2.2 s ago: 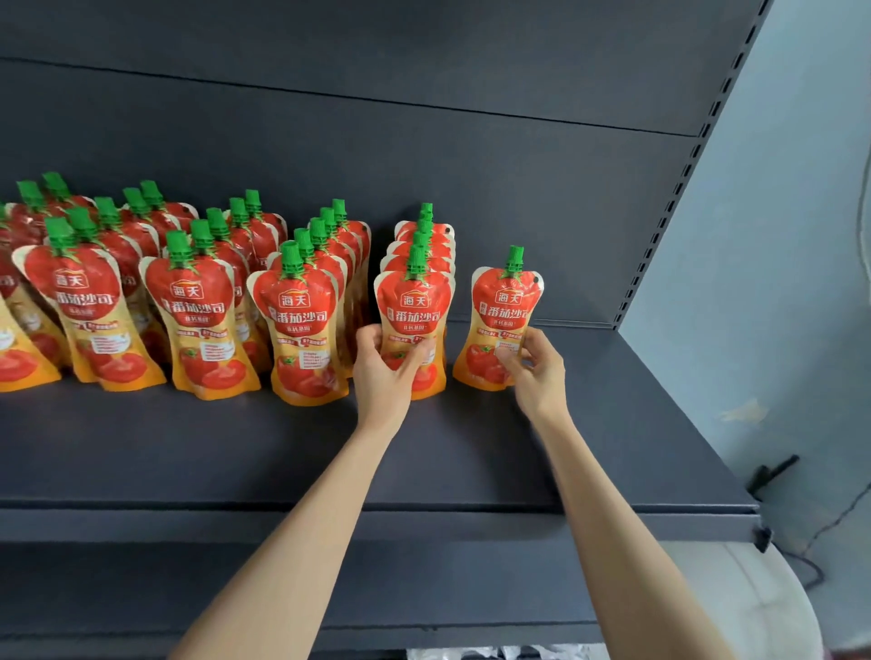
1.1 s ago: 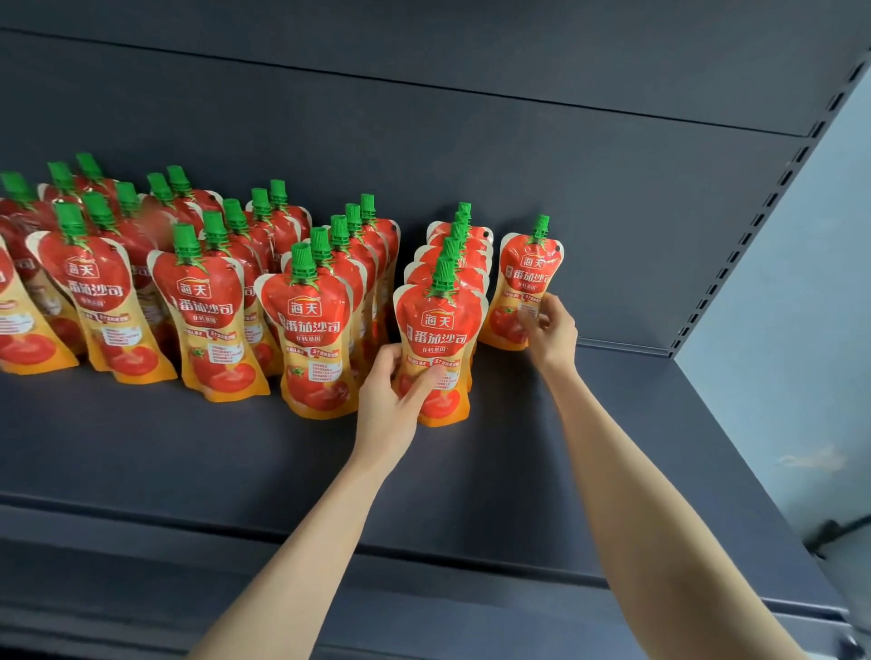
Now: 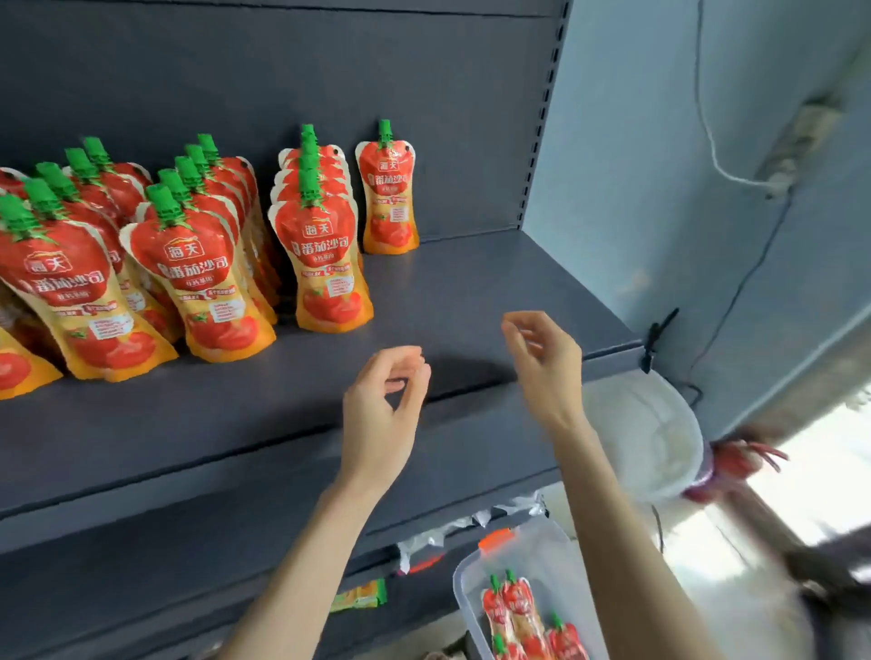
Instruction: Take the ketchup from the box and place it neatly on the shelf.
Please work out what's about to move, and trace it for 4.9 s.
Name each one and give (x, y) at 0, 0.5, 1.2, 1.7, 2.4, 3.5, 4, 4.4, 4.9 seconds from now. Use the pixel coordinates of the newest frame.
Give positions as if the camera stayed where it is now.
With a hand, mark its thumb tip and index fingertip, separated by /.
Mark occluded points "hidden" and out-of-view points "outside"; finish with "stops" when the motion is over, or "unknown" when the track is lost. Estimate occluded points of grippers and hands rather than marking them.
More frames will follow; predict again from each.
red ketchup pouch with green cap: hidden (607, 659) (581, 659) outside (635, 600) (348, 215) (386, 183) (405, 166) (405, 166)
red ketchup pouch with green cap: hidden outside outside outside (553, 608) (317, 296) (330, 285) (337, 290) (402, 281)
left hand: (424, 366)/(427, 353) (545, 600)/(556, 598) outside outside (546, 593)/(539, 599) (331, 302)/(324, 285) (336, 298)/(325, 279) (328, 302)/(319, 293) (368, 292)/(364, 278)
right hand: (507, 324)/(501, 321) (614, 606)/(606, 602) outside outside (589, 592)/(592, 583) (412, 256)/(414, 241) (401, 223)/(402, 209) (402, 219)/(425, 203) (398, 295)/(395, 277)

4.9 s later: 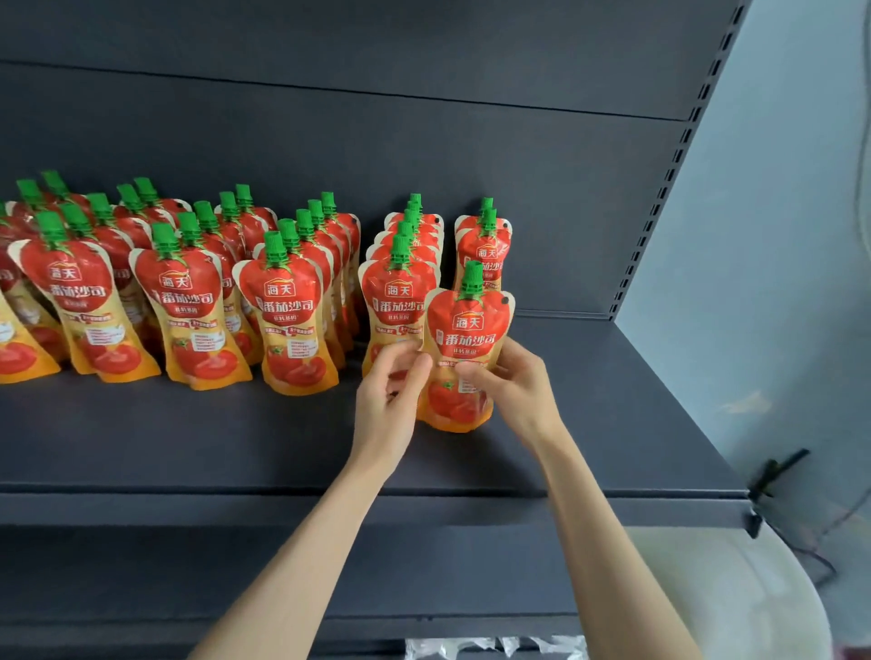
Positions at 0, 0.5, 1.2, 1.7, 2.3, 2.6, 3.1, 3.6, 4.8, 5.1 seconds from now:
red ketchup pouch with green cap: (463, 357) (482, 305) (483, 294) (478, 280) stops
red ketchup pouch with green cap: outside outside outside outside outside outside outside outside (539, 381) (480, 337)
red ketchup pouch with green cap: outside outside outside outside outside outside outside outside (434, 397) (389, 358)
left hand: (429, 357)/(428, 343) (427, 345)/(374, 311) (422, 350)/(367, 319) (504, 486)/(507, 470) outside outside outside outside (438, 387)/(430, 362) (395, 355)/(392, 337)
right hand: (458, 367)/(460, 347) (475, 312)/(485, 294) (480, 311)/(501, 290) (608, 486)/(600, 477) outside outside outside outside (530, 385)/(548, 371) (475, 345)/(488, 331)

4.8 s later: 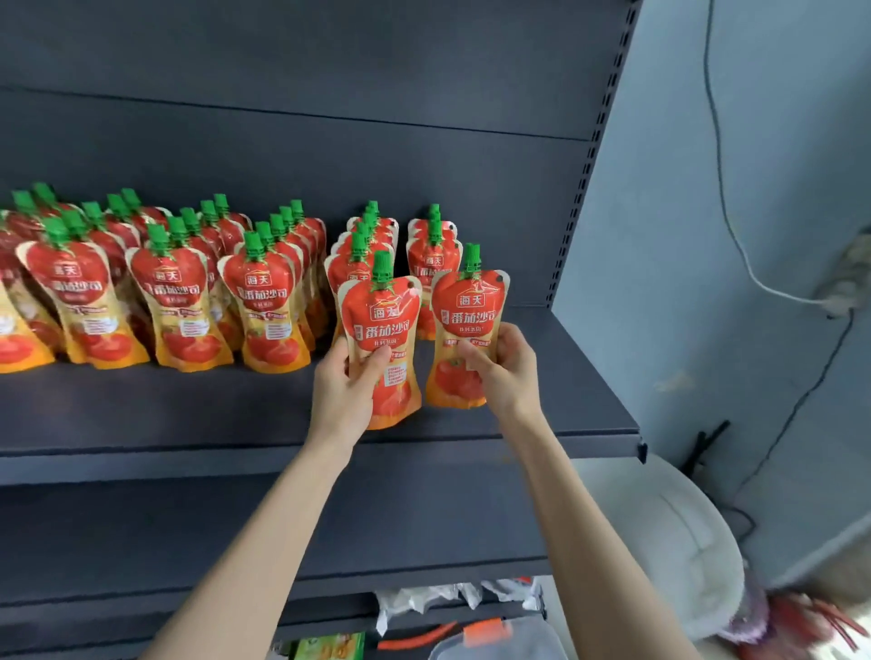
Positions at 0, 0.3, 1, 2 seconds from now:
red ketchup pouch with green cap: (465, 337) (428, 315) (431, 294) (431, 294)
red ketchup pouch with green cap: (384, 350) (352, 331) (368, 329) (431, 307)
left hand: (387, 343)/(382, 326) (356, 328)/(354, 314) (361, 330)/(357, 319) (375, 322)/(347, 310)
right hand: (459, 342)/(472, 331) (424, 322)/(434, 311) (435, 306)/(459, 293) (436, 321)/(437, 309)

